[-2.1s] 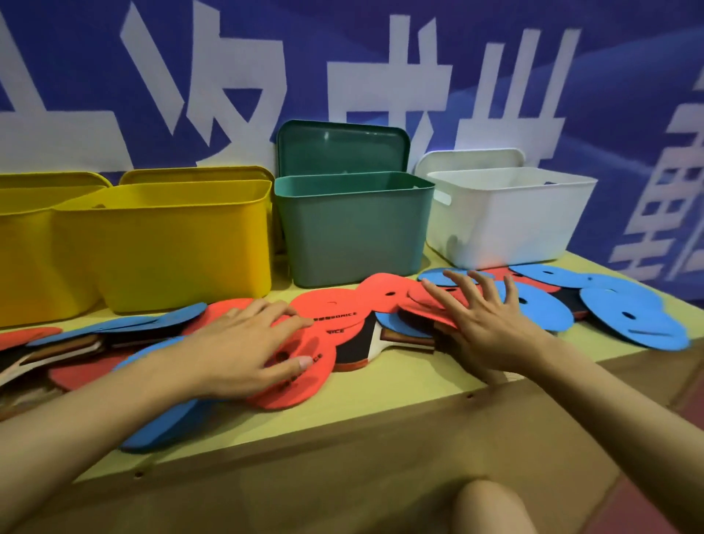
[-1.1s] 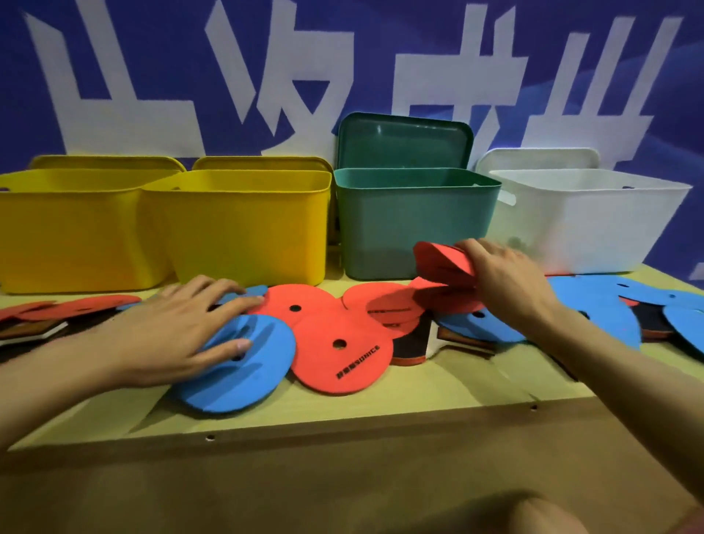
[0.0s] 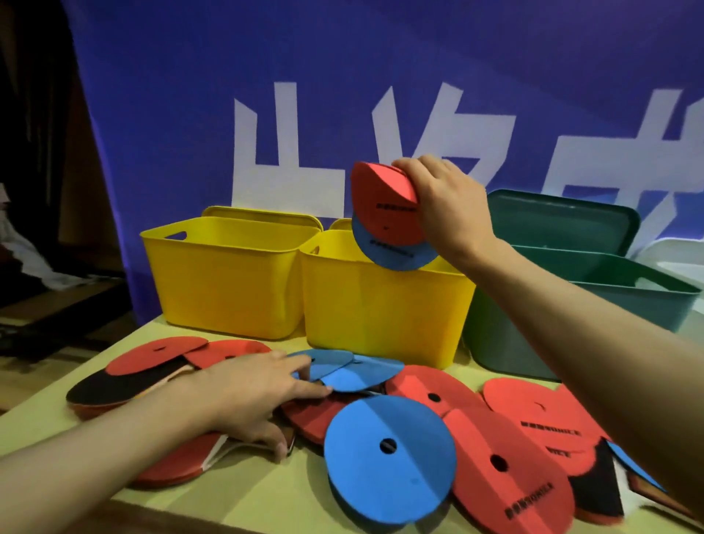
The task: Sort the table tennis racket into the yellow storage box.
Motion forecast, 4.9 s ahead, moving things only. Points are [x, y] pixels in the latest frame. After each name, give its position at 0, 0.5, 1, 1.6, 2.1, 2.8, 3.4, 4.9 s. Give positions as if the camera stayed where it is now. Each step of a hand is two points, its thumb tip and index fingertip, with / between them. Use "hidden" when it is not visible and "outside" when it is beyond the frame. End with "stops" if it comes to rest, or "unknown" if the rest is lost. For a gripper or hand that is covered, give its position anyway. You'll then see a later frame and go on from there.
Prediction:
blue marker disc: [389, 457] [389, 457] [389, 457] [413, 464] [436, 422] [447, 406] [441, 421] [371, 351]
red marker disc: [508, 471] [508, 471] [508, 471] [508, 471] [508, 471] [508, 471] [508, 471] [484, 361]
left hand: [296, 452]/[337, 380] [294, 452]/[337, 385] [290, 456]/[347, 374] outside/[455, 437] [444, 465]/[446, 427] [460, 436]/[444, 421] [465, 465]/[481, 400] [424, 307]/[457, 306]
right hand: [407, 188]/[401, 163] [384, 290]/[387, 263] [460, 434]/[445, 403] [530, 422]/[506, 410] [537, 420]/[510, 412] [534, 420]/[504, 411] [530, 422]/[507, 415] [507, 440]/[501, 403]

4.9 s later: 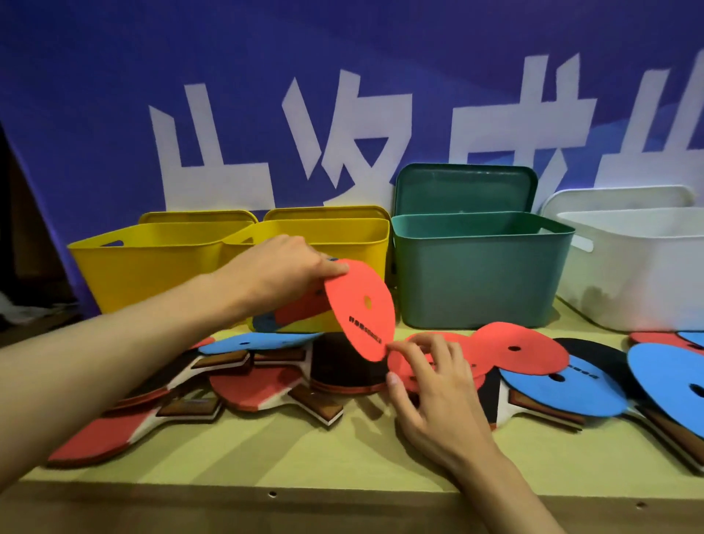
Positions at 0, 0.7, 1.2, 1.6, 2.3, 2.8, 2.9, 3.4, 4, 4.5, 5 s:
red marker disc: [361, 308] [336, 171] [356, 235] [373, 233] hidden hidden hidden hidden hidden hidden hidden
pair of red marker discs: [442, 355] [442, 355] [442, 355] [442, 355] [442, 355] [460, 360] [459, 360] [459, 361] [454, 372] [449, 394] [447, 396]
red and blue marker discs: [536, 361] [536, 361] [536, 361] [536, 361] [536, 361] [536, 361] [528, 359] [520, 357] [535, 376] [541, 384] [537, 374]
left hand: [316, 272]/[349, 268] [300, 156]/[324, 139] [337, 301]/[355, 229] [358, 292]/[374, 237] [407, 374]/[429, 315] [465, 400]/[476, 356] [464, 395]/[474, 356] [461, 404]/[470, 358] [447, 420]/[463, 356] [441, 430]/[459, 377] [432, 438]/[460, 371]
right hand: [391, 374]/[390, 345] [376, 397]/[378, 373] [383, 372]/[379, 360] [385, 375]/[382, 362] [423, 373]/[429, 349] [564, 415]/[551, 355] [559, 407]/[543, 347] [537, 426]/[503, 346] [534, 420]/[527, 352] [539, 430]/[532, 362] [534, 409]/[533, 353]

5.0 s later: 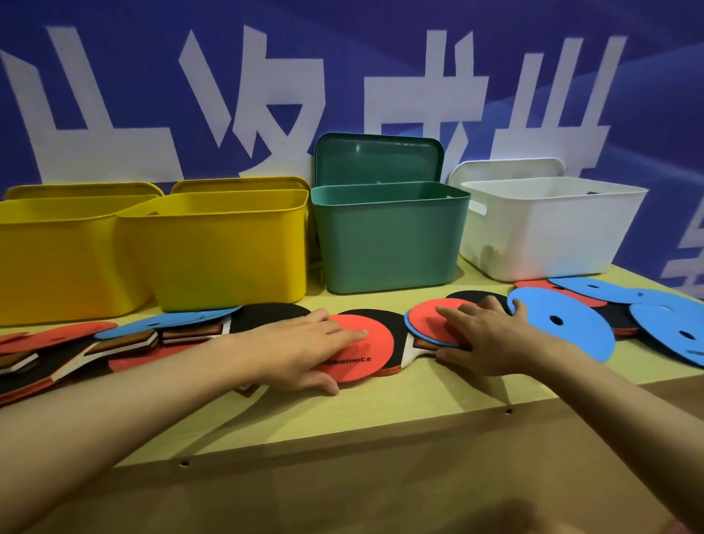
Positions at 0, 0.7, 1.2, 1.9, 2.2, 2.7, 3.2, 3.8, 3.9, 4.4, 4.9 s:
pair of red marker discs: [356, 347] [333, 339] [205, 190] hidden hidden hidden hidden hidden hidden hidden hidden
red and blue marker discs: [440, 322] [419, 322] [318, 211] hidden hidden hidden hidden hidden hidden hidden hidden
pair of blue marker discs: [168, 322] [168, 322] [168, 322] [168, 322] [168, 322] [126, 323] [123, 321] [95, 196] [124, 160] hidden hidden
red marker disc: [57, 336] [57, 336] [57, 336] [57, 336] [57, 336] [57, 336] [57, 336] [57, 336] [57, 336] [57, 336] [29, 336]
left hand: [345, 387]/[371, 324] [328, 385]/[371, 325] [210, 258]/[236, 194] [144, 255]/[162, 235] [26, 328]/[56, 294] [19, 352]/[57, 311] [48, 356]/[84, 314] [67, 335]/[94, 312] [66, 326]/[90, 302] outside/[5, 300] outside
right hand: [434, 350]/[435, 304] [409, 367]/[394, 294] [310, 261]/[295, 206] [249, 238]/[242, 220] [153, 292]/[154, 263] [171, 319]/[133, 313] [189, 301]/[136, 301] [173, 186]/[122, 176] [197, 164]/[146, 142] [122, 274]/[99, 248] [68, 343]/[40, 330]

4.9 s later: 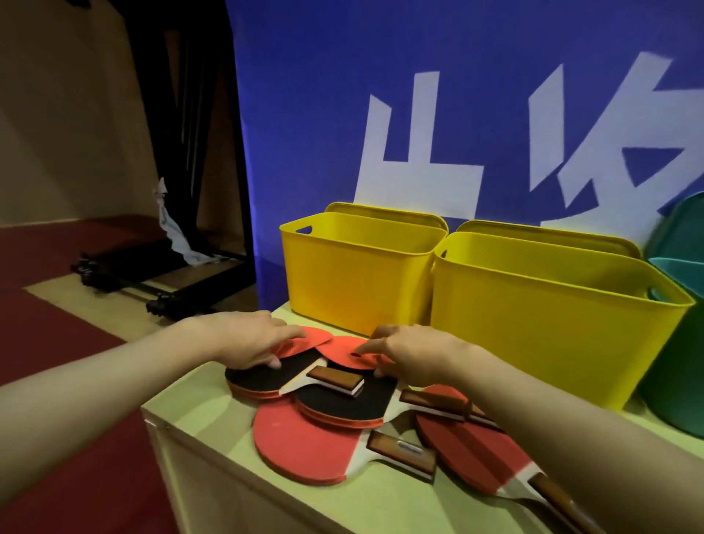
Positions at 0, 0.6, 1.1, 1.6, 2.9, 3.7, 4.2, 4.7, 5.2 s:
red marker disc: [299, 341] [287, 330] [292, 314] [525, 233] hidden hidden hidden hidden hidden
red marker disc: [350, 352] [345, 349] [363, 341] [606, 221] hidden hidden hidden hidden hidden
left hand: [282, 363]/[308, 330] [286, 355]/[310, 323] [301, 346]/[323, 292] [427, 284]/[441, 225] outside outside outside unknown
right hand: [375, 371]/[354, 346] [344, 370]/[332, 341] [371, 350]/[354, 319] [577, 253]/[564, 206] unknown

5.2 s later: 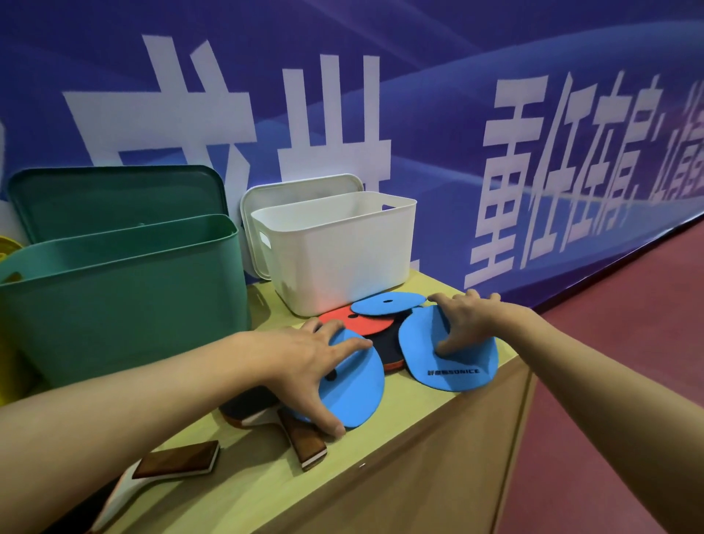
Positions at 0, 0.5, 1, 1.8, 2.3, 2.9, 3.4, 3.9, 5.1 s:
blue marker disc: [347, 380] [337, 365] [70, 315] hidden hidden hidden hidden hidden hidden
pair of blue marker discs: [447, 347] [441, 327] [244, 327] outside outside outside outside outside hidden
red and blue marker discs: [374, 310] [374, 310] hidden hidden hidden [370, 316] [363, 314] [352, 298] outside
left hand: [343, 430]/[377, 340] [331, 393]/[340, 343] [88, 364]/[123, 267] outside outside [120, 324]/[160, 281] [193, 363]/[228, 324] [192, 361]/[228, 323] outside
right hand: [431, 348]/[431, 298] [437, 330]/[428, 252] [215, 337]/[202, 215] outside outside [338, 300]/[350, 277] [346, 324]/[362, 303] [361, 290]/[353, 279] outside

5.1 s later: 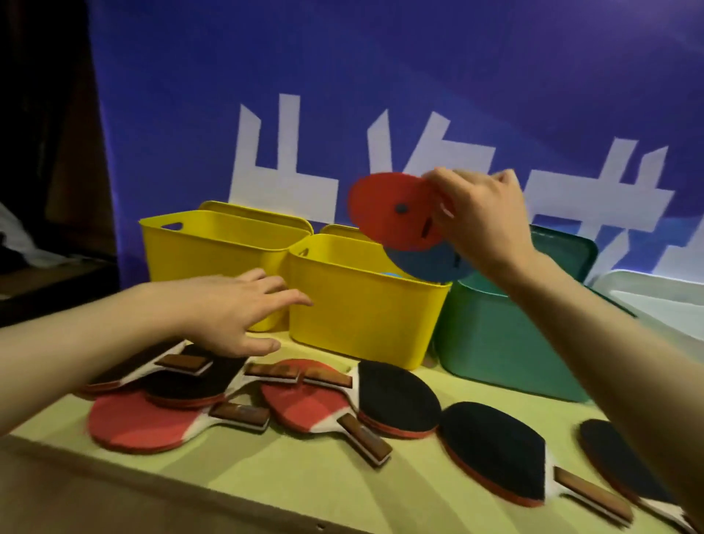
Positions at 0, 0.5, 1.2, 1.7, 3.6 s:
left hand: [284, 345]/[317, 296] [248, 375]/[277, 339] [69, 447]/[123, 360] [33, 439]/[100, 334] [19, 427]/[112, 357]
right hand: [442, 202]/[433, 188] [334, 346]/[329, 323] [266, 377]/[270, 362] [204, 366]/[215, 334] [197, 355]/[194, 313]

